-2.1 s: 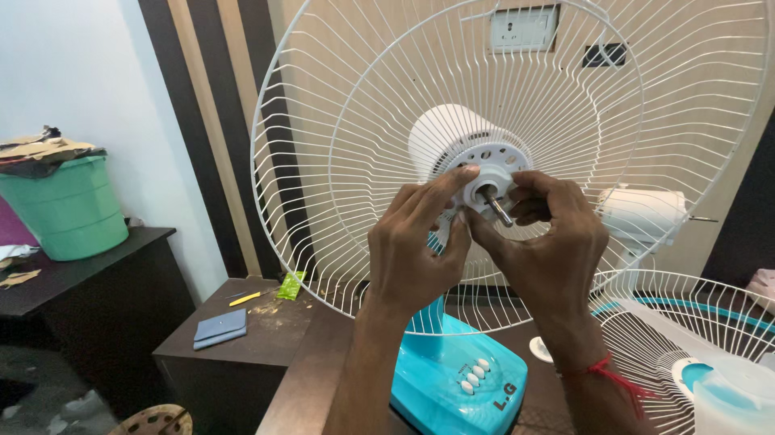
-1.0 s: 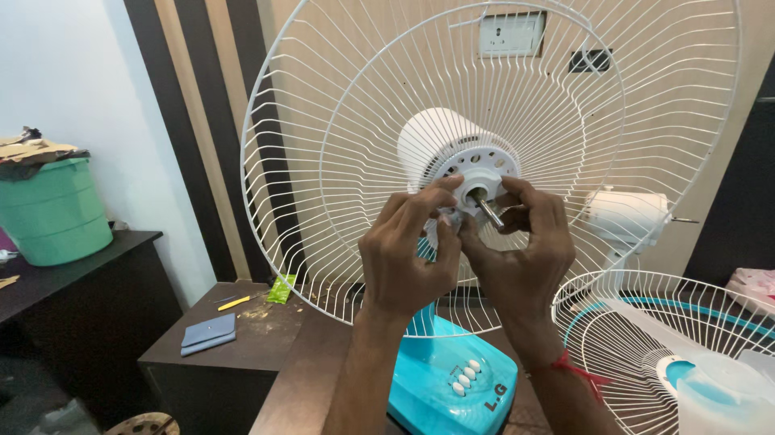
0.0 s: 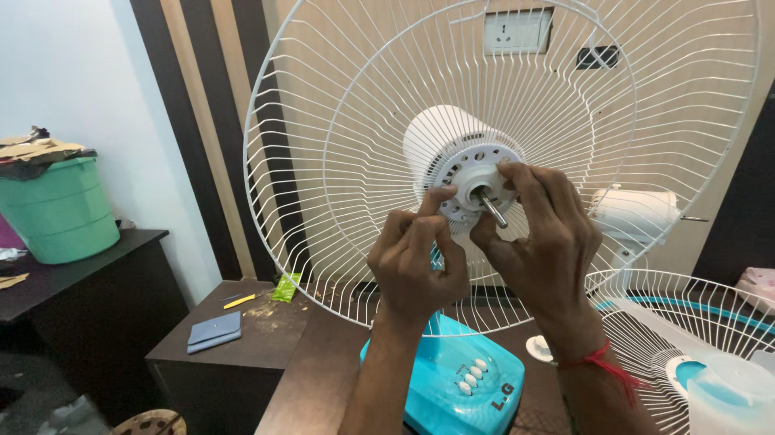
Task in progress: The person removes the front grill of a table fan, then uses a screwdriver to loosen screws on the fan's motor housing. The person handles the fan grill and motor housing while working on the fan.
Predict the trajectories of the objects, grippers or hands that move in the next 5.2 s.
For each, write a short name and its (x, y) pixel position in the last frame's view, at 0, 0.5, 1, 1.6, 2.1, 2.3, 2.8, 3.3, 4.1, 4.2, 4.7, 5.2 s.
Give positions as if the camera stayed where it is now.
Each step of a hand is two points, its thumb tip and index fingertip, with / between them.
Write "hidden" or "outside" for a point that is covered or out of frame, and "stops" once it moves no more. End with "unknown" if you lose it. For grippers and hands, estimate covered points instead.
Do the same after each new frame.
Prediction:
left hand: (440, 231)/(440, 236) (441, 232)/(440, 203) (422, 235)/(424, 220) (435, 238)/(432, 234) (449, 246)/(440, 243) (451, 250)/(445, 246) (462, 255)/(460, 247) (449, 234)/(460, 179) (437, 230)/(445, 224) (434, 231)/(444, 225) (443, 246)/(445, 244) (441, 237)/(443, 224)
right hand: (482, 212)/(506, 166) (481, 212)/(507, 174) (476, 215)/(501, 184) (488, 220)/(501, 173) (492, 219)/(494, 169) (498, 201)/(490, 170) (500, 204)/(483, 181) (473, 224)/(515, 172) (469, 221)/(501, 173) (469, 224)/(495, 170) (484, 225)/(476, 175) (489, 226)/(514, 171)

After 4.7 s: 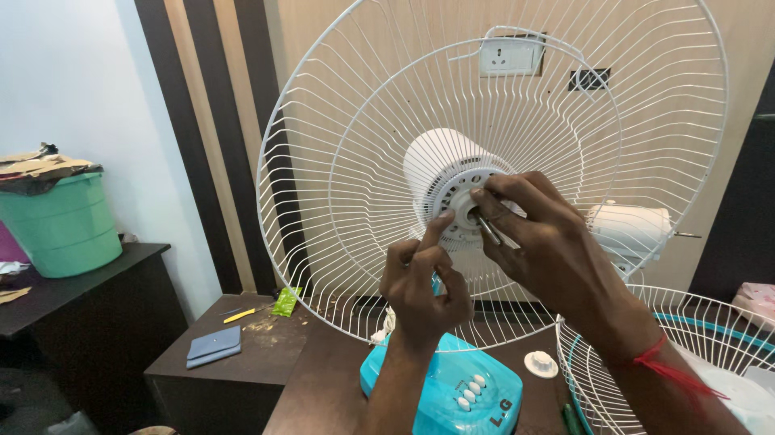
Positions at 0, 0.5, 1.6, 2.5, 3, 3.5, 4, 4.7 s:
left hand: (441, 262)/(443, 260) (439, 253)/(441, 241) (441, 249)/(455, 222) (439, 247)/(443, 234) (432, 255)/(432, 260) (432, 250)/(434, 241) (446, 255)/(474, 181) (455, 246)/(465, 214)
right hand: (480, 242)/(473, 195) (485, 243)/(508, 191) (445, 227)/(495, 226) (443, 235)/(484, 211) (472, 238)/(482, 194) (480, 234)/(502, 186) (449, 230)/(500, 218) (448, 227)/(498, 208)

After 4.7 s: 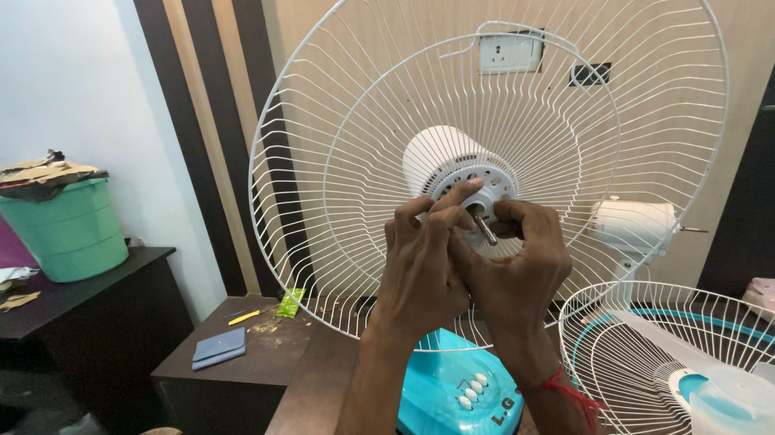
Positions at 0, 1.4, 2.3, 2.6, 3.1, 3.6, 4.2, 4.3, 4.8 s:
left hand: (455, 245)/(464, 213) (435, 248)/(441, 211) (458, 241)/(467, 205) (445, 248)/(453, 217) (434, 248)/(439, 224) (442, 257)/(475, 188) (425, 248)/(447, 203) (426, 247)/(446, 205) (440, 237)/(447, 191)
right hand: (448, 226)/(499, 207) (450, 233)/(501, 221) (446, 229)/(501, 211) (458, 235)/(493, 197) (475, 236)/(467, 196) (441, 236)/(503, 216) (464, 236)/(490, 197) (470, 239)/(487, 191) (457, 241)/(506, 191)

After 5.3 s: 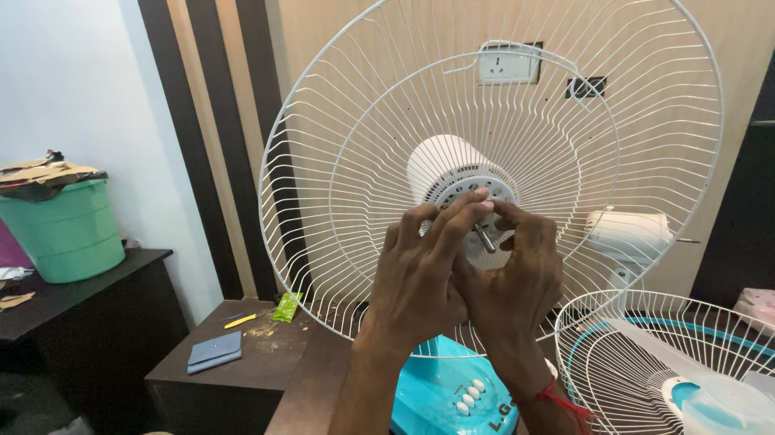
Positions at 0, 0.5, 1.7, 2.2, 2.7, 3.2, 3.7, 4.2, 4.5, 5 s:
left hand: (452, 260)/(484, 200) (426, 251)/(442, 207) (421, 250)/(440, 207) (427, 251)/(448, 191) (424, 255)/(447, 207) (420, 258)/(455, 186) (421, 261)/(447, 200) (419, 259)/(438, 227) (417, 260)/(451, 191) (420, 261)/(444, 205)
right hand: (444, 237)/(496, 209) (464, 241)/(498, 198) (511, 252)/(500, 199) (522, 245)/(508, 228) (510, 251)/(499, 204) (526, 241)/(510, 226) (518, 250)/(502, 220) (504, 253)/(489, 201) (524, 245)/(508, 228) (513, 251)/(501, 218)

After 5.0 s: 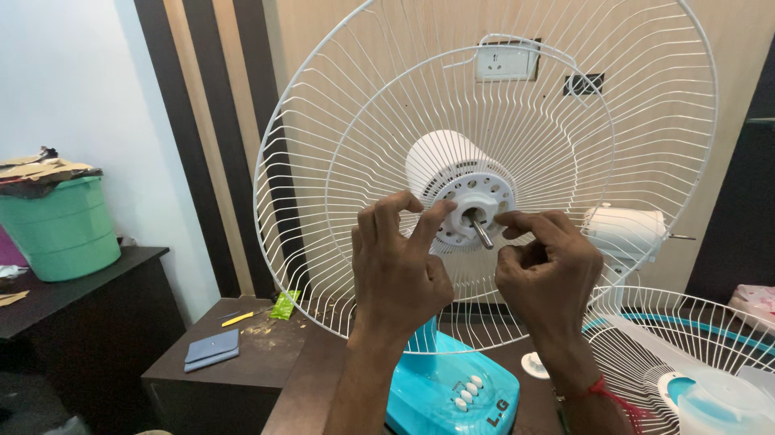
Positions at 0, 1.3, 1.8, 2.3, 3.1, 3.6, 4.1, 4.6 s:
left hand: (421, 259)/(445, 202) (453, 244)/(453, 191) (455, 243)/(447, 193) (464, 243)/(435, 219) (456, 250)/(464, 192) (459, 243)/(437, 216) (459, 245)/(440, 221) (458, 241)/(461, 187)
right hand: (514, 249)/(502, 215) (459, 239)/(493, 201) (465, 240)/(493, 197) (467, 242)/(486, 198) (450, 242)/(507, 196) (464, 240)/(517, 198) (483, 233)/(526, 199) (485, 238)/(518, 197)

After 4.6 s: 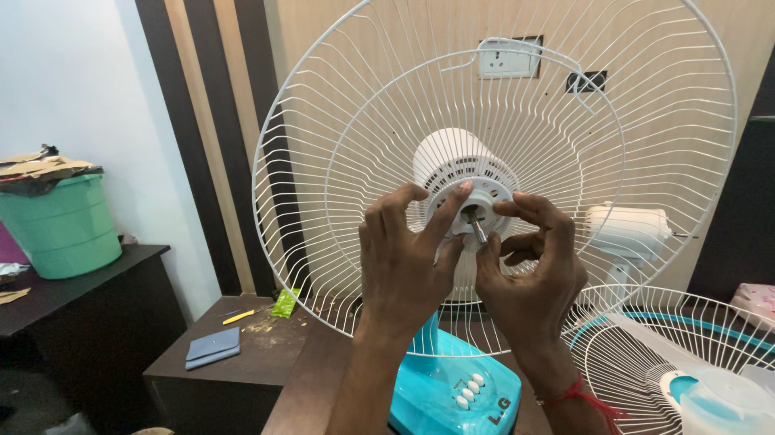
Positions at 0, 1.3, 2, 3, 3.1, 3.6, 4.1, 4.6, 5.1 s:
white plastic lock nut ring: (475, 211) (471, 215) (484, 223) (531, 218) (528, 222) (533, 220) (596, 236) (701, 361) (718, 397)
white wire rear fan grill with perforated hub: (486, 176) (485, 177) (488, 177) (477, 178) (479, 179) (467, 184) (466, 186) (454, 185) (441, 179)
left hand: (460, 240)/(464, 186) (455, 247)/(443, 229) (456, 249)/(447, 206) (470, 239)/(455, 210) (467, 237)/(456, 212) (457, 227)/(454, 214) (476, 236)/(453, 217) (476, 233)/(450, 217) (472, 227)/(448, 215)
right hand: (488, 237)/(522, 196) (452, 238)/(493, 196) (467, 245)/(511, 212) (550, 231)/(564, 199) (552, 233)/(556, 207) (540, 235)/(550, 214) (578, 242)/(598, 221) (698, 339)/(700, 326) (702, 375)/(693, 362)

